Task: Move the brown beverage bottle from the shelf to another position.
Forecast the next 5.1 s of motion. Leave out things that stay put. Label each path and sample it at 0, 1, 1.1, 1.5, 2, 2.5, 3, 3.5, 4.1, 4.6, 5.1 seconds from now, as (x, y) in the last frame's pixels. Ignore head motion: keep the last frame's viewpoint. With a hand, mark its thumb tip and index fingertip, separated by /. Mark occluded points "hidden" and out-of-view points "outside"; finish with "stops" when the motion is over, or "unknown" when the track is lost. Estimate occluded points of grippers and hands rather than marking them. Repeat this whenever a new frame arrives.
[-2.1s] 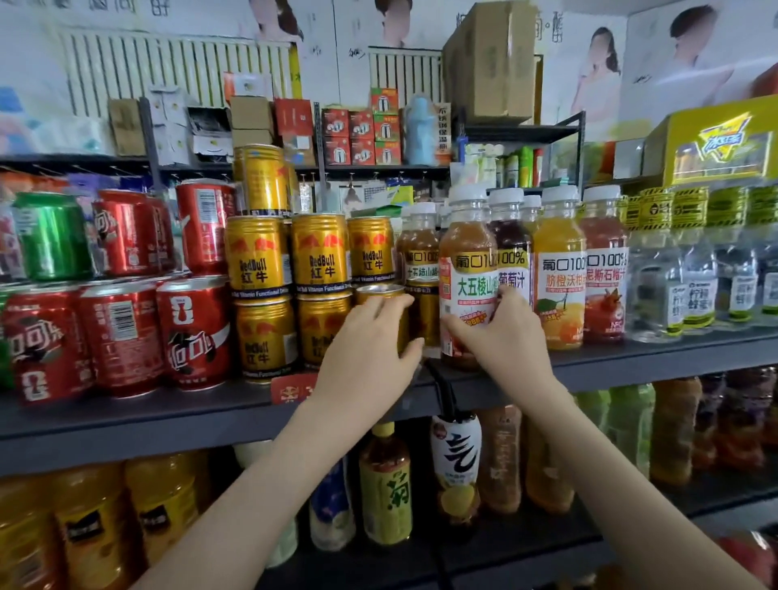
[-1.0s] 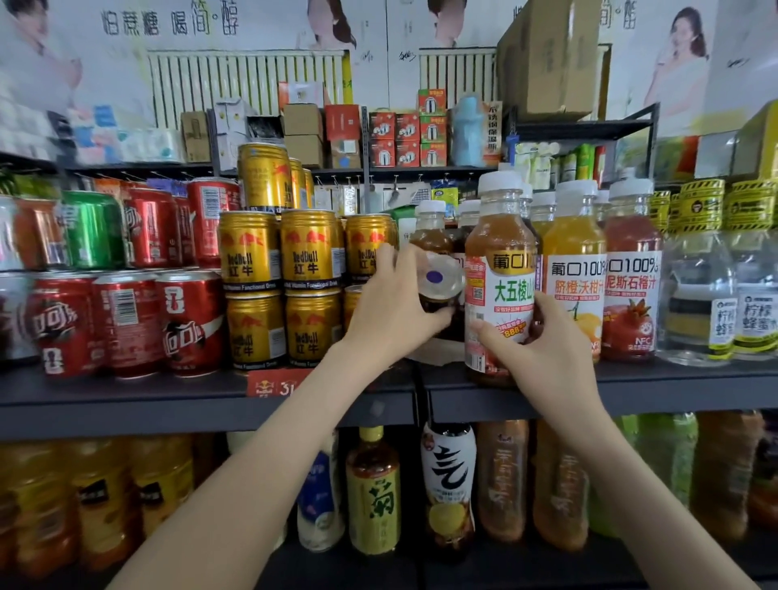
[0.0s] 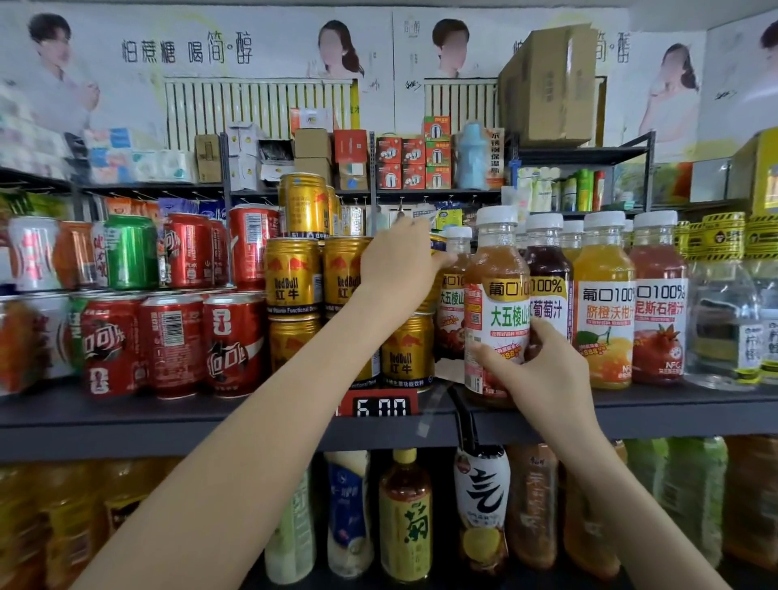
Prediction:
gold Red Bull can: (421, 274) (414, 270) (413, 271) (409, 264) (409, 268) (411, 267) (413, 270) (405, 270) (407, 269) (405, 275) (405, 275)
hawthorn juice bottle with white cap: (497, 307) (492, 308) (484, 306) (466, 297) (469, 300) (461, 295) (461, 301) stops
left hand: (459, 244)/(427, 222) (428, 295)/(421, 212) (428, 294)/(422, 209) (423, 303)/(419, 212) (423, 302)/(417, 213) (422, 302)/(417, 213) (404, 276)/(419, 212) (374, 280)/(368, 219) (361, 321)/(358, 266) (364, 441)/(357, 385) outside
right hand: (472, 343)/(496, 333) (467, 343)/(492, 330) (460, 342)/(483, 324) (442, 330)/(470, 311) (445, 352)/(481, 313) (432, 345)/(480, 300) (416, 257)/(443, 236) (391, 285)/(415, 266) (388, 318)/(432, 270) (409, 457)/(423, 421) outside

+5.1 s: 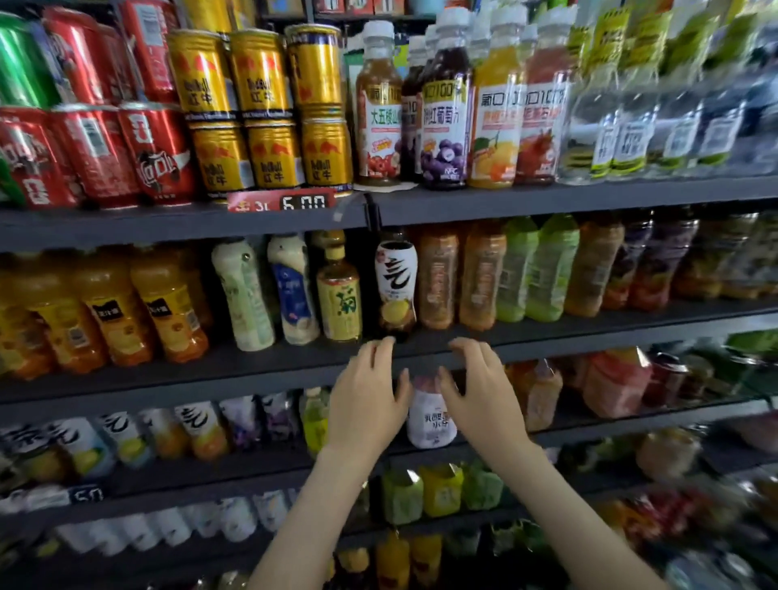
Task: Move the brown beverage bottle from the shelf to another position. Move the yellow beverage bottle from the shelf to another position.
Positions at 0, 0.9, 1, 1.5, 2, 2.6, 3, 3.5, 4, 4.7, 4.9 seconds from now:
dark soda bottle with white label and black cap: (396, 280) (399, 275) (396, 272) (415, 298) (401, 450) (372, 435) (309, 418) (289, 417) (297, 444) hidden hidden
clear lemon soda bottle with yellow label: (316, 421) (316, 421) (316, 421) (316, 421) (316, 421) (316, 411) (251, 459) (253, 463) (423, 484) outside outside
left hand: (406, 368)/(392, 334) (350, 386)/(332, 360) (341, 383)/(326, 358) (324, 427)/(313, 407) (319, 465)/(289, 438) (335, 429)/(305, 421) (278, 466)/(246, 456) (274, 483)/(245, 473) (444, 547)/(399, 451) outside outside
right hand: (439, 368)/(446, 342) (385, 315)/(419, 292) (373, 308)/(416, 284) (394, 330)/(421, 312) (378, 477)/(395, 451) (356, 451)/(371, 434) (304, 440)/(329, 413) (290, 440)/(313, 422) (407, 507)/(427, 476) outside outside

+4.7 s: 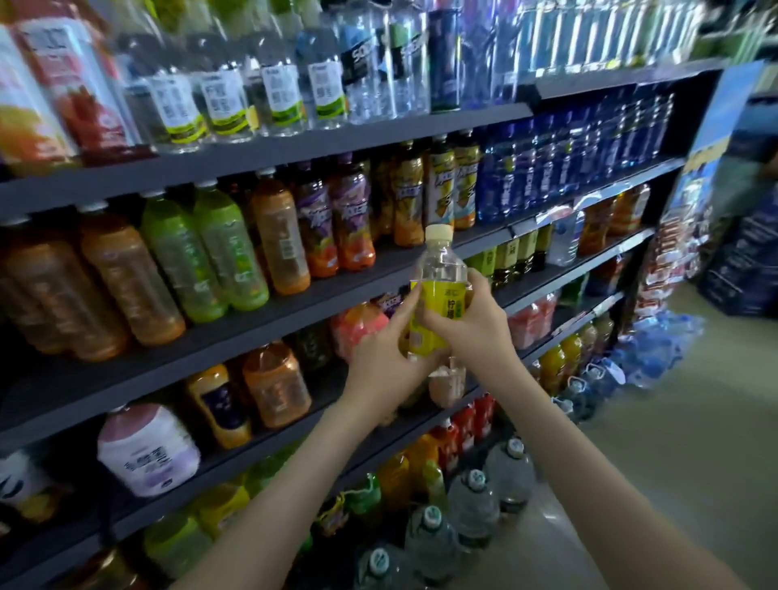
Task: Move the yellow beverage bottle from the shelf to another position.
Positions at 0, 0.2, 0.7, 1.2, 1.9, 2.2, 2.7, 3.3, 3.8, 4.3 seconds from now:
clear lemon soda bottle with yellow label: (438, 298) (545, 222) (713, 132) (750, 63) (730, 23) (697, 28) stops
jasmine tea bottle with pale green label: hidden (648, 20) (648, 20) (648, 20) (648, 20) (648, 20) (648, 20) (648, 20) (649, 18) (685, 5)
left hand: (453, 341)/(419, 275) (538, 259)/(534, 206) (693, 134)/(674, 115) (712, 79)/(704, 60) (716, 32)/outside (694, 43)/outside (722, 35)/(719, 9) (669, 18)/outside (656, 36)/outside (674, 39)/outside
right hand: (416, 306)/(446, 270) (529, 228)/(554, 201) (709, 128)/(733, 106) (747, 63)/(773, 39) (727, 24)/(744, 4) (694, 38)/(698, 24) (718, 34)/(730, 11) (684, 31)/(685, 13) (682, 16)/(684, 0) (679, 19)/(682, 3)

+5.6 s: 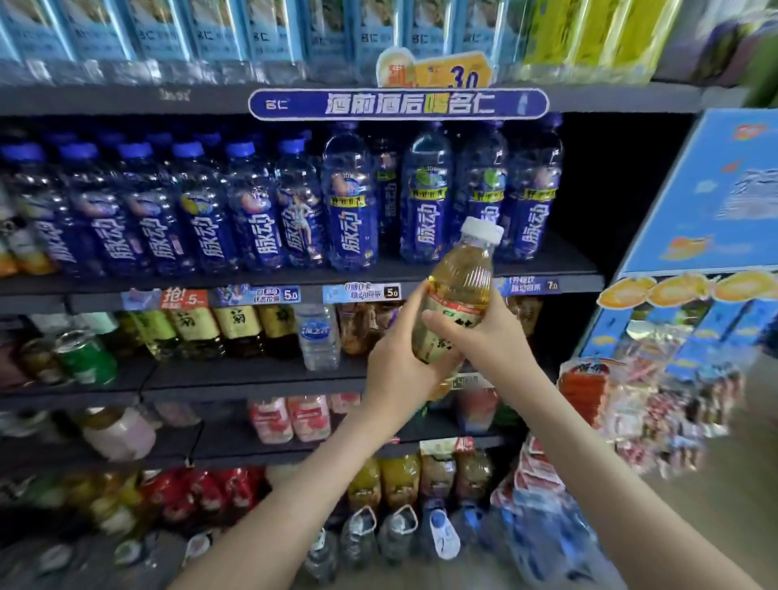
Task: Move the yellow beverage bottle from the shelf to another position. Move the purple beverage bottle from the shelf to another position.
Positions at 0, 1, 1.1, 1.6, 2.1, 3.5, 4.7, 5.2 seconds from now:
jasmine tea bottle with pale green label: (453, 304) (419, 390) (398, 399) (343, 392) (376, 396) (461, 360) (413, 347) (400, 345)
iced tea bottle with purple label and cap: (384, 321) (384, 321) (384, 321) (384, 321) (384, 321) (390, 324) (320, 369) (306, 377)
left hand: (464, 346)/(428, 276) (377, 413)/(360, 392) (358, 424)/(342, 402) (300, 413)/(294, 389) (353, 412)/(359, 392) (414, 337)/(378, 322) (343, 382)/(315, 363) (329, 395)/(314, 380)
right hand: (419, 312)/(449, 292) (400, 392)/(410, 387) (383, 401)/(396, 396) (324, 393)/(347, 383) (362, 392)/(385, 393) (440, 366)/(464, 346) (394, 354)/(419, 338) (385, 355)/(413, 342)

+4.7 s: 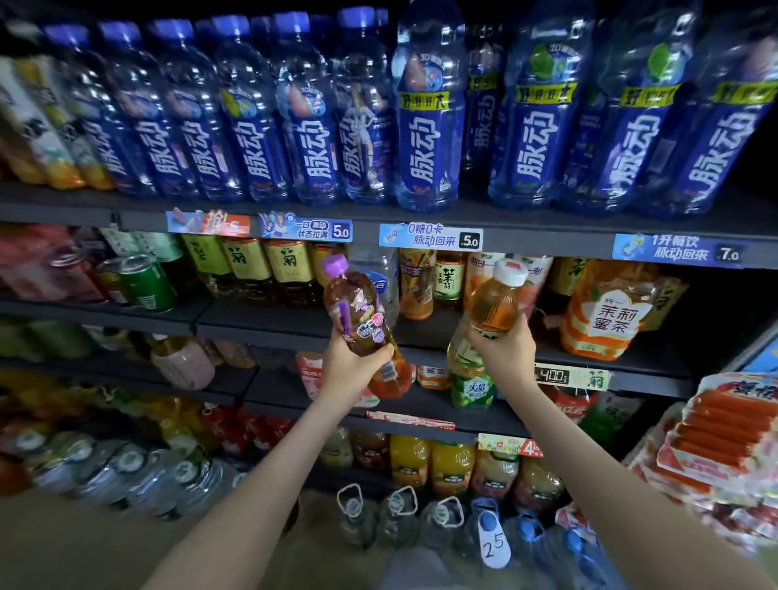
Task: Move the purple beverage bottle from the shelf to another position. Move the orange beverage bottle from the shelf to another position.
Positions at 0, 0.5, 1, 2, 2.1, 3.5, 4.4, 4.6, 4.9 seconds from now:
jasmine tea bottle with pale green label: (489, 316) (470, 309) (443, 292) (321, 296) hidden hidden hidden hidden hidden
iced tea bottle with purple label and cap: (366, 326) (351, 337) (365, 340) (25, 398) outside outside outside outside outside
left hand: (393, 347)/(363, 319) (374, 359)/(360, 339) (390, 359)/(369, 339) (42, 431)/(39, 397) outside outside outside outside outside
right hand: (462, 323)/(497, 309) (450, 322)/(489, 312) (425, 298)/(473, 280) outside/(9, 395) outside outside outside outside outside

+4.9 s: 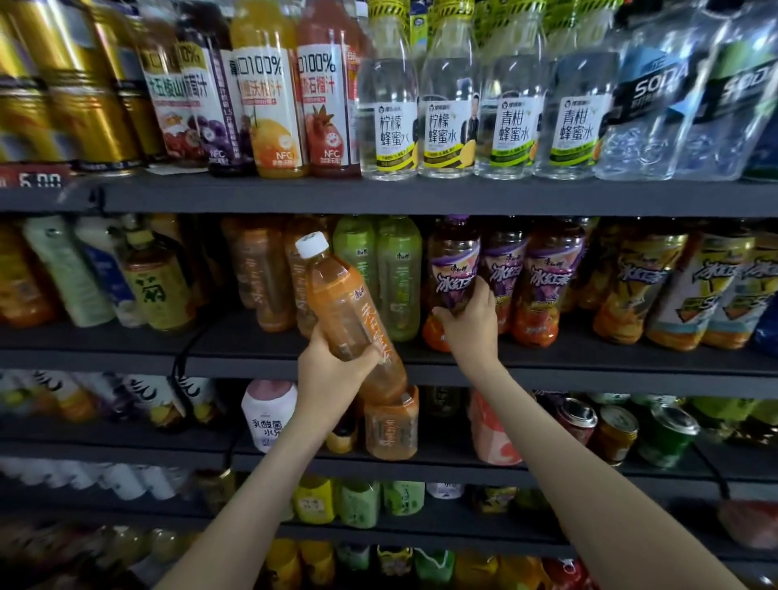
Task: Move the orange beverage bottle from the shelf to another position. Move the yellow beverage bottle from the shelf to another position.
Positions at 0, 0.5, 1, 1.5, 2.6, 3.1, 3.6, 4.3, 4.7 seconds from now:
orange tea bottle with white cap: (354, 321) (356, 332) (281, 345) (188, 293) (210, 275) (210, 275) (210, 275) hidden hidden
chrysanthemum tea bottle with yellow cap: (159, 282) (159, 282) (159, 282) (159, 282) (159, 282) (149, 291) (332, 363) outside outside
left hand: (377, 344)/(352, 319) (379, 356)/(355, 333) (308, 370)/(271, 339) (207, 308)/(192, 295) (116, 338)/(104, 314) (128, 347)/(115, 309) (326, 428)/(327, 371) outside outside
right hand: (438, 306)/(478, 275) (441, 303)/(479, 271) (279, 357)/(289, 333) (203, 301)/(215, 282) (136, 322)/(175, 282) (123, 323)/(176, 298) (300, 389)/(346, 366) outside outside

